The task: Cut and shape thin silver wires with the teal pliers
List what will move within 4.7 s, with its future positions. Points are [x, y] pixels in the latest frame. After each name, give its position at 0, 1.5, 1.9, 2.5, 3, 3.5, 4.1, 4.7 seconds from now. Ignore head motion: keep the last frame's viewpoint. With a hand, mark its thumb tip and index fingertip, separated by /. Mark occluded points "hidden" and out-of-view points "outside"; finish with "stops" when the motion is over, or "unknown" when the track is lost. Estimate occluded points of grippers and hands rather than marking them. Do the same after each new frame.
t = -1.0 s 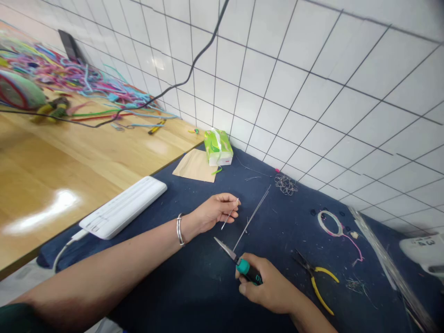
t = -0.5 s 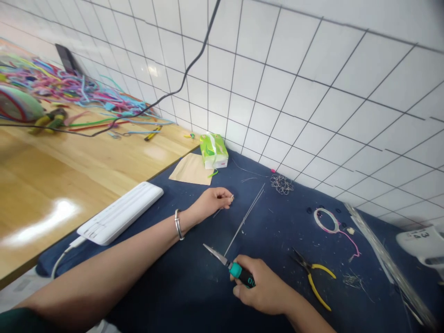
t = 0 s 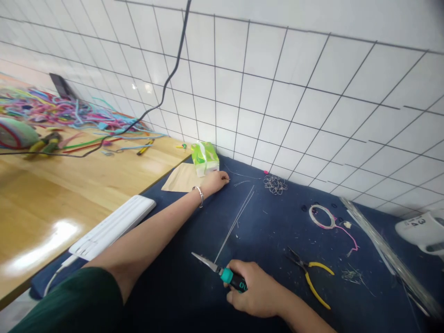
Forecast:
teal-handled pliers: [223, 274] [215, 292] [216, 293] [230, 282] [268, 226] stops
few long silver wires: [235, 223] [217, 181] [219, 205] stops
bunch of short wire pieces: hidden [218, 184] [218, 184] [223, 184] [223, 179] [258, 220] [258, 229] [256, 224]
left hand: [229, 182]/[229, 181] [214, 206]/[217, 209] [209, 206]/[208, 208] [223, 186]/[219, 186] [222, 183]/[221, 184] [260, 221]/[260, 224] [261, 231]/[260, 234] [258, 227]/[259, 230]
right hand: [233, 298]/[230, 287] [225, 315]/[228, 297] [224, 318]/[227, 298] [242, 299]/[241, 282] [269, 234]/[275, 227] [255, 240]/[273, 208] [249, 254]/[262, 214] [254, 248]/[265, 211]

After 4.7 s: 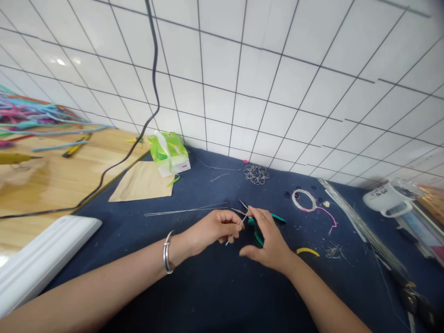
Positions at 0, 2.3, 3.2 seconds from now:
bunch of short wire pieces: [237, 228] [249, 223] [250, 224]

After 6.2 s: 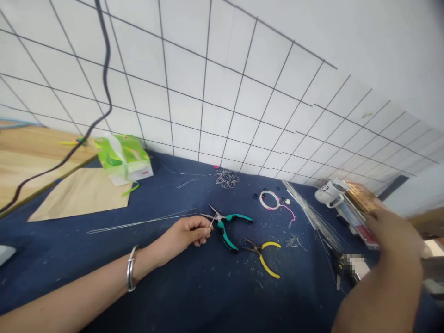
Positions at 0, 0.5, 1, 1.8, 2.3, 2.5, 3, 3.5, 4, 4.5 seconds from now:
bunch of short wire pieces: [211, 223] [209, 220] [176, 198] [107, 251] [123, 261] [127, 257] hidden hidden hidden hidden
bundle of long silver wires: hidden [295, 150] [230, 179] [155, 182] [153, 185] [155, 183] [168, 183] [168, 184] [177, 187] [172, 189]
left hand: [210, 230]/[212, 232] [208, 228]/[209, 232] [176, 206]/[179, 205] [108, 254]/[110, 262] [121, 271]/[130, 271] [125, 268]/[134, 266] [131, 251]/[137, 251] [137, 251]/[142, 249] [141, 250]/[144, 249] [141, 251]/[143, 251]

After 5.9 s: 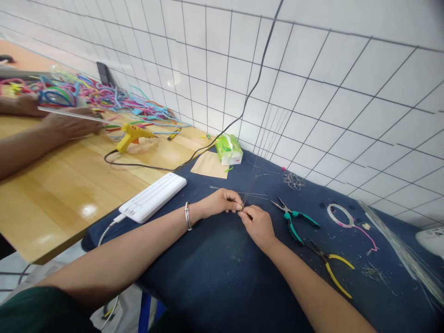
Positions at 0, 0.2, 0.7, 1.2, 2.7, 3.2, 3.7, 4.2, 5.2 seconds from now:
bundle of long silver wires: [258, 169] [258, 169] [270, 172] [278, 178] [262, 172] [281, 185] [278, 187] [275, 188] [267, 190]
left hand: [242, 208]/[241, 210] [243, 209]/[242, 210] [244, 212]/[243, 213] [246, 214]/[245, 214] [241, 206]/[240, 210] [247, 212]/[248, 214] [245, 204]/[248, 213] [248, 218]/[247, 220] [242, 208]/[242, 211]
right hand: [243, 213]/[241, 217] [243, 213]/[243, 220] [244, 215]/[246, 223] [245, 216]/[246, 222] [248, 210]/[245, 207] [254, 204]/[252, 205] [265, 196]/[264, 198] [261, 199]/[260, 201] [253, 208]/[249, 210]

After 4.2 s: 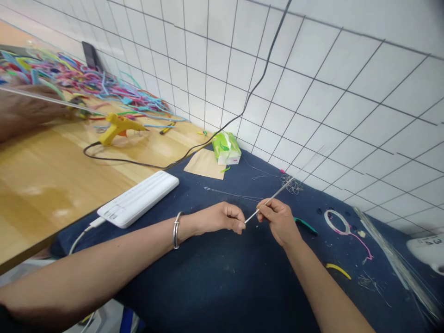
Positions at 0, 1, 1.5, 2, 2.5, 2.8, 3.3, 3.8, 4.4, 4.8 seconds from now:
bundle of long silver wires: [277, 194] [268, 195] [278, 209] [278, 222] [279, 224] [278, 224] [280, 222] [281, 223] [279, 223] [278, 222]
left hand: [246, 227]/[245, 229] [239, 214]/[239, 217] [238, 218]/[239, 223] [235, 215]/[236, 220] [236, 215]/[238, 219] [233, 211]/[236, 214] [229, 203]/[230, 205] [241, 215]/[243, 214] [239, 214]/[240, 218] [237, 212]/[238, 216]
right hand: [261, 206]/[260, 208] [251, 215]/[247, 217] [252, 217]/[246, 215] [251, 220]/[248, 222] [250, 222]/[250, 225] [253, 219]/[251, 223] [255, 215]/[252, 219] [252, 217]/[249, 221] [249, 218]/[245, 218] [249, 217]/[246, 215]

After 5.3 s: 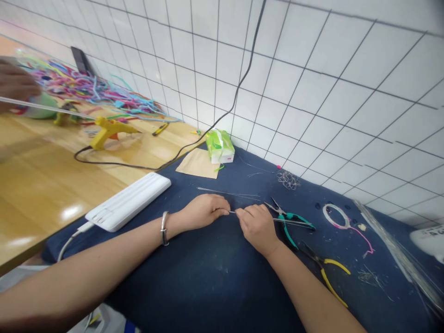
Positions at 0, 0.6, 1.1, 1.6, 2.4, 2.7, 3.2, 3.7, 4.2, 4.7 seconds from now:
bundle of long silver wires: [271, 218] [271, 221] [271, 221] [271, 222] [272, 222] [268, 216] [259, 208] [258, 208] [260, 212] [275, 204]
left hand: [228, 211]/[230, 214] [228, 211]/[229, 215] [227, 213]/[232, 215] [232, 216]/[234, 217] [233, 216]/[234, 218] [230, 211]/[231, 213] [221, 201]/[223, 204] [220, 201]/[221, 202] [221, 203]/[222, 205] [222, 195]/[226, 194]
right hand: [242, 216]/[237, 212] [242, 217]/[239, 217] [242, 218]/[239, 219] [241, 220]/[240, 222] [243, 219]/[242, 221] [247, 215]/[244, 214] [253, 208]/[250, 208] [254, 209]/[251, 209] [254, 213]/[254, 216] [266, 209]/[259, 201]

